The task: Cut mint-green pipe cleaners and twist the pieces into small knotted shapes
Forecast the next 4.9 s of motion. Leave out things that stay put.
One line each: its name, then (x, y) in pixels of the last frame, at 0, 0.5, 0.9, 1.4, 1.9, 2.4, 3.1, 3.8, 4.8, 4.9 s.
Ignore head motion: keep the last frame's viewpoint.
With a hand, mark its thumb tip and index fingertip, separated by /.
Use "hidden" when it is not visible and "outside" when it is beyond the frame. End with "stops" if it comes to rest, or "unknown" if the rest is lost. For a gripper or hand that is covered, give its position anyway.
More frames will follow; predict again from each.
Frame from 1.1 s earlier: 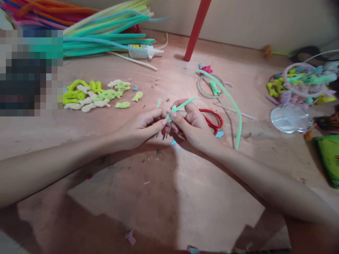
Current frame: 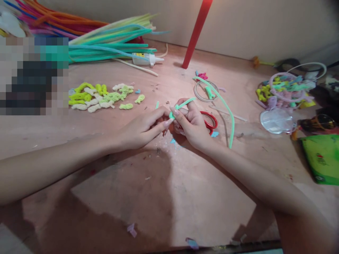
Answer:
short mint-green pipe cleaner piece: (175, 109) (176, 109) (169, 114) (170, 122) (171, 126) (173, 125) (169, 117) (167, 117) (164, 119) (164, 119)
left hand: (170, 122)/(169, 127) (170, 120)/(167, 126) (163, 123)/(160, 127) (165, 129)/(157, 133) (165, 123)/(159, 129) (173, 117)/(162, 129) (172, 112)/(157, 123) (174, 113)/(158, 121) (173, 119)/(162, 128) (173, 120)/(162, 128)
right hand: (169, 107)/(178, 106) (169, 109)/(176, 107) (165, 106)/(174, 116) (159, 111)/(171, 129) (164, 112)/(170, 131) (169, 110)/(177, 132) (161, 117)/(165, 128) (160, 120)/(161, 129) (168, 117)/(174, 136) (168, 118)/(174, 136)

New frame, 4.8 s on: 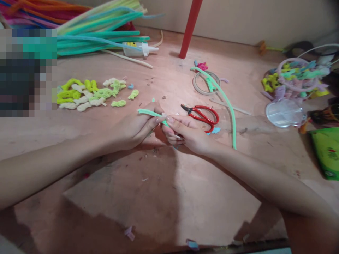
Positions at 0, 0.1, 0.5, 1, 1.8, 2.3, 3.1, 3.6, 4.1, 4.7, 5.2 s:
short mint-green pipe cleaner piece: (158, 116) (158, 116) (164, 114) (161, 110) (165, 110) (163, 108) (157, 113) (162, 118) (165, 118) (165, 117) (165, 114)
right hand: (161, 115)/(171, 134) (161, 115)/(171, 135) (164, 109)/(163, 127) (159, 115)/(163, 133) (166, 109)/(168, 127) (170, 101)/(165, 134) (154, 123)/(167, 128) (158, 123)/(167, 132) (165, 102)/(167, 125) (164, 104)/(173, 127) (165, 104)/(177, 126)

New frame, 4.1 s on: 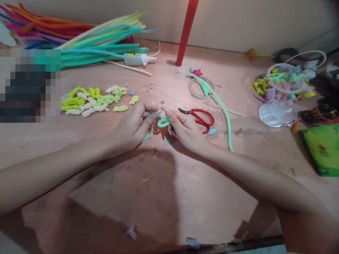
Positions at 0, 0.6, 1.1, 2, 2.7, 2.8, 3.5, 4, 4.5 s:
short mint-green pipe cleaner piece: (163, 121) (163, 120) (163, 118) (161, 114) (161, 117) (160, 117) (157, 124) (156, 122) (159, 122)
left hand: (159, 115)/(157, 115) (168, 124)/(161, 133) (165, 124)/(159, 126) unknown
right hand: (163, 107)/(165, 128) (162, 109)/(171, 129) (162, 109)/(175, 128) (161, 109)/(170, 122) (161, 113)/(174, 125) (161, 112)/(174, 125) (153, 128)/(158, 136) (157, 124)/(162, 133) (158, 123)/(169, 133)

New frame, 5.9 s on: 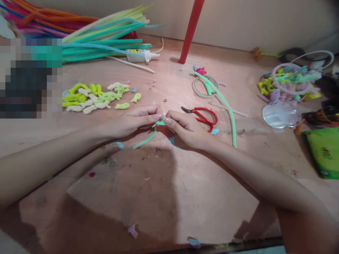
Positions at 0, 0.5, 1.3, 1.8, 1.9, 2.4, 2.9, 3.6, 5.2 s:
short mint-green pipe cleaner piece: (161, 123) (164, 126) (167, 113) (169, 115) (169, 115) (171, 112) (176, 127) (175, 105) (163, 117)
right hand: (161, 119)/(172, 130) (159, 120)/(173, 132) (170, 102)/(177, 123) (165, 102)/(181, 120) (167, 100)/(180, 119) (173, 96)/(181, 118) (161, 117)/(177, 126) (180, 92)/(184, 107) (167, 117)/(173, 130)

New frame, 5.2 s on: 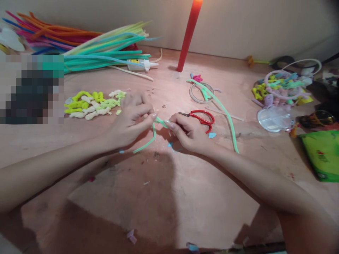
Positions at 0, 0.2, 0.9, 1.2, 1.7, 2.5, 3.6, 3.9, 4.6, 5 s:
short mint-green pipe cleaner piece: (162, 122) (161, 125) (163, 123) (160, 127) (161, 122) (168, 116) (164, 126) (163, 127) (160, 124) (159, 120)
left hand: (156, 111)/(147, 125) (158, 115)/(150, 124) (158, 120)/(155, 123) unknown
right hand: (165, 122)/(171, 135) (164, 126)/(171, 138) (161, 126)/(161, 135) (160, 129)/(161, 137) (164, 124)/(171, 136) (169, 121)/(174, 131) (161, 130)/(164, 141) (156, 132)/(167, 146) (158, 130)/(159, 140) (160, 125)/(168, 138)

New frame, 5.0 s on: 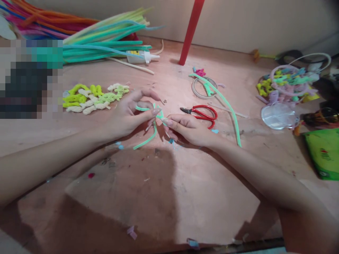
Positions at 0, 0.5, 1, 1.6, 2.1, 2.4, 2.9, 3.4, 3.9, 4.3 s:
short mint-green pipe cleaner piece: (159, 115) (158, 123) (160, 129) (158, 127) (161, 126) (160, 131) (164, 130) (166, 112) (160, 115) (161, 117)
left hand: (165, 112)/(159, 103) (162, 117)/(156, 123) (165, 124)/(160, 130) (160, 123)/(159, 126) (162, 122)/(152, 129) (168, 127)/(155, 134) (166, 123)/(153, 132) (154, 97)/(144, 98) (173, 115)/(165, 113) (174, 111)/(181, 118)
right hand: (161, 120)/(169, 135) (161, 124)/(175, 137) (157, 133)/(168, 145) (158, 127)/(163, 140) (156, 130)/(168, 142) (157, 131)/(164, 142) (158, 135)/(162, 144) (162, 116)/(164, 124) (158, 124)/(161, 139) (161, 113)/(161, 135)

